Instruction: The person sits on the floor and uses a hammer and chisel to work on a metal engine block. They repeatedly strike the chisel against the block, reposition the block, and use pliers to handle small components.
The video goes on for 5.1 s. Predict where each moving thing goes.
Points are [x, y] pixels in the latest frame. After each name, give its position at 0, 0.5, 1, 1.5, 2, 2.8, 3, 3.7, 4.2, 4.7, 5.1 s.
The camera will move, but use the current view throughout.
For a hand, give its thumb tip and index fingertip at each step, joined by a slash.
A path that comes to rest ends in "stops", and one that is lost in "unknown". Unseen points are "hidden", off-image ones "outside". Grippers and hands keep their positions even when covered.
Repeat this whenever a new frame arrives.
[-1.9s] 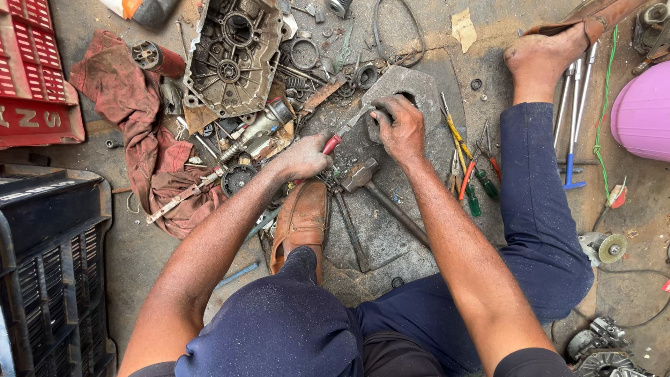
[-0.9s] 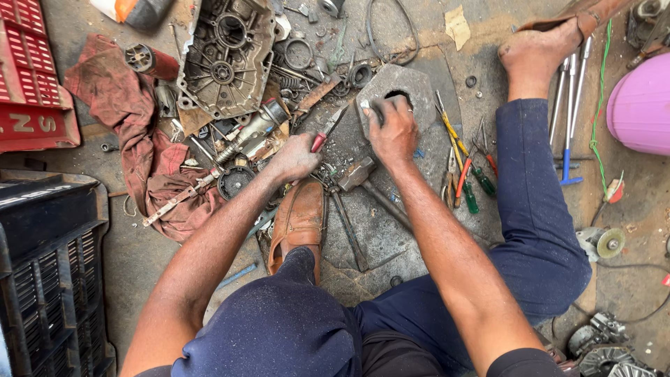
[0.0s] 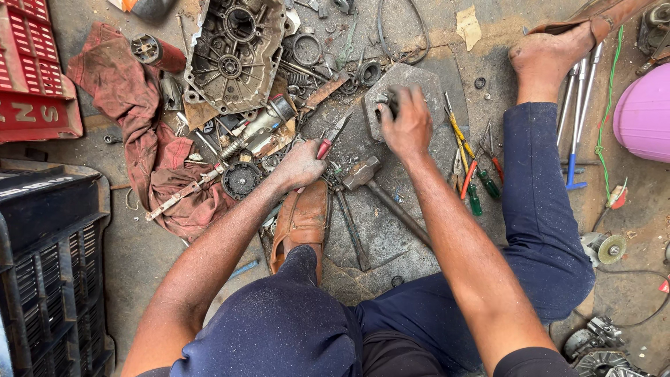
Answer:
red-handled pliers: [327, 146] [322, 142] [306, 141] [306, 137] [307, 135] [314, 155] [312, 152] [316, 152] [314, 149] [307, 151] [305, 151]
heavy hammer with dark handle: [390, 203] [387, 202] [399, 184] [465, 156] [395, 178] [380, 166] [371, 168] [380, 164] [385, 168] [384, 169] [391, 172]
left hand: [323, 164]/[320, 157] [316, 162]/[320, 151] [305, 157]/[306, 155] [306, 152]/[305, 156] [313, 140]/[308, 144] [316, 168]/[321, 150] [318, 168]/[324, 154] [318, 169]/[326, 157] [317, 167]/[324, 154] [313, 165]/[317, 154] [311, 166]/[314, 150]
right hand: [382, 107]/[392, 91] [393, 219]/[404, 209] [398, 198]/[399, 198] [452, 164]/[438, 160] [401, 180]/[399, 199] [381, 175]/[380, 192] [373, 178]/[377, 195] [379, 174]/[388, 182] [386, 180]/[390, 184] [384, 178]/[392, 179] [397, 189]/[405, 192]

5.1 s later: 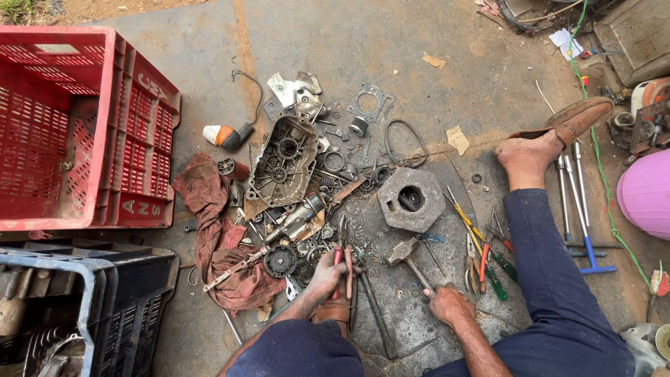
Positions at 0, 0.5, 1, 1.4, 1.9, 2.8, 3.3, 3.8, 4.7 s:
red-handled pliers: [342, 253] [336, 265] [333, 271] [326, 269] [314, 268] [319, 260] [319, 261] [345, 258] [374, 295]
heavy hammer with dark handle: [423, 279] [424, 289] [428, 299] stops
left hand: [347, 266]/[349, 254] [341, 282]/[347, 260] [338, 287]/[347, 262] [333, 286]/[340, 259] [326, 283]/[326, 255] [330, 270]/[333, 255] [332, 275]/[337, 262] [360, 273]/[350, 248] [381, 328]/[373, 280]
right hand: [428, 293]/[438, 299] [426, 293]/[441, 290] [384, 308]/[388, 305] [374, 315]/[385, 314] [380, 284]/[376, 280] [385, 320]/[393, 319] [380, 330]/[391, 330] [377, 337]/[390, 334] [387, 309]/[391, 298]

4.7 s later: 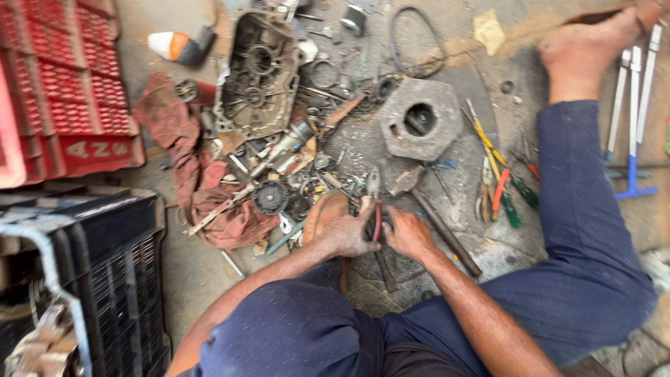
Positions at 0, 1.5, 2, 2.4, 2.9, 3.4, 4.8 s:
red-handled pliers: [375, 207] [378, 193] stops
cast metal engine block casing: [258, 76] [254, 70] [260, 66] [287, 73] [439, 76] [449, 79] [480, 95]
left hand: [378, 247]/[370, 197] [229, 107]/[215, 98] [232, 91]/[215, 94] [255, 113]/[244, 100] [392, 116]/[378, 92] [411, 110]/[397, 85] [425, 126]/[428, 91]
right hand: [385, 226]/[391, 213] [380, 226]/[384, 206] [380, 226]/[384, 207] [376, 226]/[382, 206] [410, 240]/[414, 220] [411, 238]/[415, 219] [404, 233]/[408, 219]

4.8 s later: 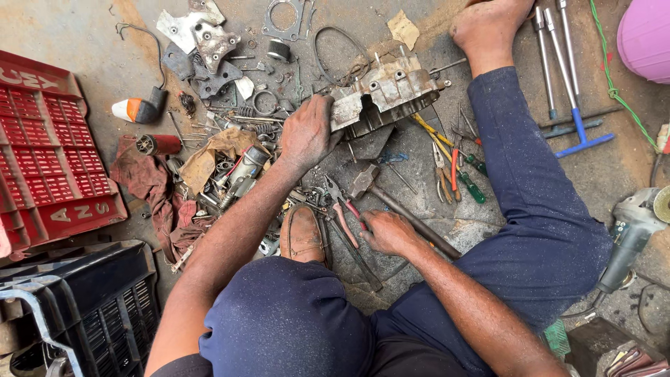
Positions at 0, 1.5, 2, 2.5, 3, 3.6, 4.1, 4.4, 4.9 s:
long steel chisel: [356, 254] [377, 243] [402, 158] [377, 129] [375, 122] [378, 111] [383, 111] [381, 118] [381, 120]
left hand: [339, 131]/[329, 101] [338, 144]/[337, 97] [322, 136]/[339, 91] [327, 130]/[341, 91] [342, 150]/[362, 92] [373, 133]/[373, 90] [361, 133]/[364, 81] [351, 133]/[362, 83] [366, 138]/[377, 98]
right hand: [363, 236]/[366, 223] [370, 247]/[374, 252] [396, 168]/[393, 158] [371, 139]/[375, 124] [369, 135]/[375, 124] [373, 128]/[371, 118] [377, 127]/[376, 117] [371, 128]/[372, 116] [379, 132]/[379, 118]

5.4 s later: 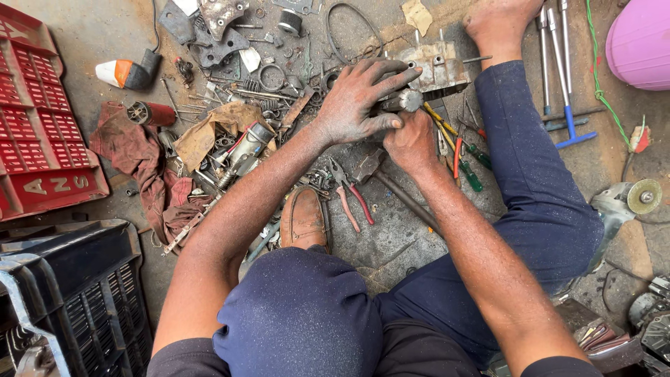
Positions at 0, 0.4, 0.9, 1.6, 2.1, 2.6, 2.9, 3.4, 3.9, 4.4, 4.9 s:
heavy hammer with dark handle: [401, 193] [401, 193] [401, 193] [394, 191] [453, 207] [440, 173] outside [505, 208] [427, 164] [421, 162] [441, 199]
long steel chisel: [396, 103] [392, 103] [392, 102] [389, 106] [386, 102] [389, 103] [391, 103] [394, 115] [383, 105] [381, 99] [378, 110]
cast metal engine block casing: [417, 71] [414, 71] [414, 67] [417, 71] [411, 71] [406, 72] [406, 76] [413, 91] [412, 82] [407, 81] [410, 86]
left hand: [404, 133]/[417, 69] [415, 126]/[423, 66] [399, 118]/[430, 71] [395, 114]/[409, 53] [393, 115]/[415, 66] [391, 116]/[412, 68] [389, 113]/[401, 54] [387, 119]/[400, 61] [387, 114]/[398, 59] [389, 113]/[394, 59] [382, 118]/[394, 61]
right hand: [393, 119]/[388, 112] [386, 123]/[385, 115] [394, 136]/[411, 114] [397, 205]/[403, 196] [439, 217]/[441, 203] [439, 176]/[439, 157] [471, 154]/[474, 147] [498, 205]/[487, 217] [422, 160]/[427, 172] [417, 159]/[422, 172] [437, 204]/[434, 215]

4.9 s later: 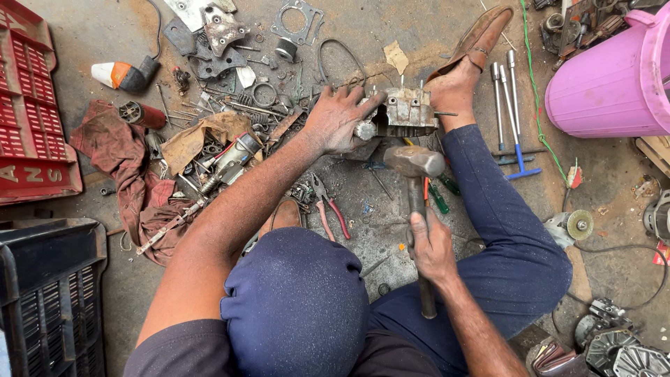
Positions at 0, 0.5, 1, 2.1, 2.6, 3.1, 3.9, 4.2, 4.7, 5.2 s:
heavy hammer with dark handle: [418, 209] [399, 184] [405, 182] [648, 259] [461, 205] [398, 209] [636, 277] [396, 185] [437, 210] [401, 219]
long steel chisel: [363, 131] hidden hidden [375, 124] [362, 111] [361, 118] [370, 119] [365, 115] [357, 109] [348, 102]
cast metal engine block casing: [393, 113] [389, 103] [382, 104] [390, 114] [383, 111] [386, 111] [383, 112] [377, 110] [384, 114] [384, 110]
left hand: [367, 139]/[380, 91] [370, 141]/[376, 93] [376, 143]/[389, 92] [376, 135]/[388, 97] [369, 126]/[383, 90] [367, 131]/[381, 91] [372, 132]/[379, 90] [373, 141]/[375, 86] [367, 122]/[377, 73] [361, 112]/[371, 74]
right hand: [414, 213]/[410, 225] [392, 189]/[406, 193] [397, 189]/[412, 186] [405, 159]/[414, 155] [458, 216]/[450, 231] [394, 210]/[395, 225] [449, 184]/[438, 187] [406, 196]/[404, 188] [438, 218]/[424, 229] [400, 221]/[395, 237]

